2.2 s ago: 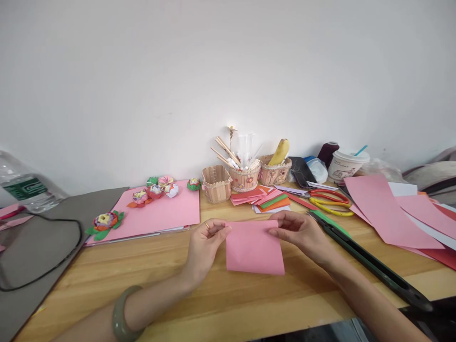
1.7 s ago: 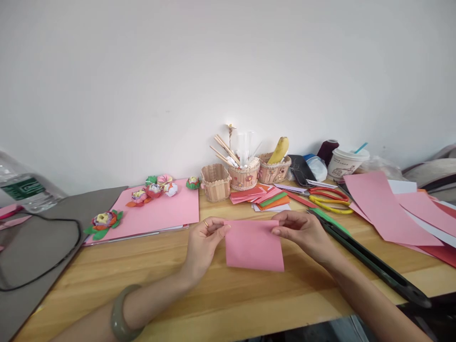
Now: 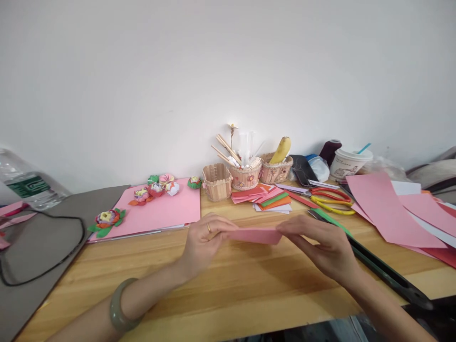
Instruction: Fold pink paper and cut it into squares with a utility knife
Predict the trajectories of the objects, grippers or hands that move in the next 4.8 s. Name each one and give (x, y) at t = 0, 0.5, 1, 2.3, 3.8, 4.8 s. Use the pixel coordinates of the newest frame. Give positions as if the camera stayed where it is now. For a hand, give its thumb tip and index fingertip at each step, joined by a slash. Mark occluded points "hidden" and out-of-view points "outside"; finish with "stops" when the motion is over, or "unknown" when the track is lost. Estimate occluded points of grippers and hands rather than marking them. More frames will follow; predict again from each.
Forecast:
pink paper sheet: (254, 236) (268, 257) (268, 257) (270, 260) (271, 256) (263, 251)
left hand: (233, 229)/(238, 233) (245, 273)/(252, 290) unknown
right hand: (286, 232)/(276, 233) (311, 299)/(286, 290) (306, 299)/(286, 294) (271, 257)/(257, 235) (283, 263)/(280, 226) (266, 282)/(271, 233)

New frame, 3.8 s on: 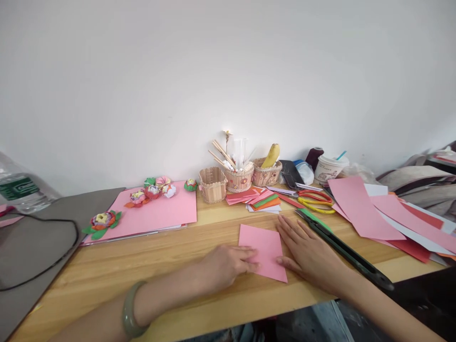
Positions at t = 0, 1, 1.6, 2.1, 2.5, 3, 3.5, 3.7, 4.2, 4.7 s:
pink paper sheet: (263, 252) (256, 248) (243, 242) stops
dark green utility knife: (347, 252) (347, 252) (333, 239) (340, 273) (317, 309) (308, 300) (304, 296) (306, 296) (306, 295) (303, 287)
left hand: (244, 265)/(259, 268) (248, 263)/(244, 230) (242, 221)/(249, 218) (256, 236)/(256, 222) (253, 233)/(257, 221) (252, 235)/(256, 222) (252, 241)/(256, 223) (253, 241)/(256, 223) unknown
right hand: (274, 258)/(271, 225) (259, 275)/(263, 231) (328, 250)/(328, 230) (341, 261)/(323, 254) (318, 320)/(288, 283) (308, 307)/(282, 275) (310, 305)/(282, 271) (314, 306)/(286, 273) (310, 301)/(283, 269) (299, 288)/(279, 260)

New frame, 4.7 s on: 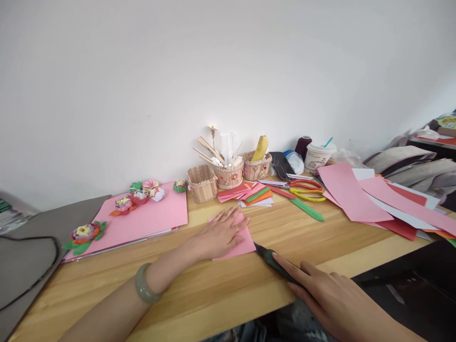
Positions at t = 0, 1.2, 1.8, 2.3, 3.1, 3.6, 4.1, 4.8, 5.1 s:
pink paper sheet: (239, 240) (238, 240) (236, 238) (231, 240) (229, 240) (229, 241) (232, 238) (227, 224) (240, 227)
dark green utility knife: (298, 278) (272, 239) (294, 243) (318, 274) (295, 286) (290, 283) (307, 251) (320, 242) (326, 244)
left hand: (245, 237)/(248, 220) (245, 238)/(239, 213) (234, 233)/(239, 211) (241, 246)/(250, 216) (239, 252)/(240, 225) (237, 242)/(240, 227) (236, 262)/(240, 223) (231, 239)/(235, 240) (222, 208)/(228, 210)
right hand: (294, 280)/(272, 254) (268, 242)/(256, 223) (287, 245)/(275, 223) (320, 282)/(298, 254) (299, 294)/(274, 266) (294, 290)/(268, 262) (306, 258)/(292, 229) (283, 238)/(269, 225) (261, 223)/(258, 220)

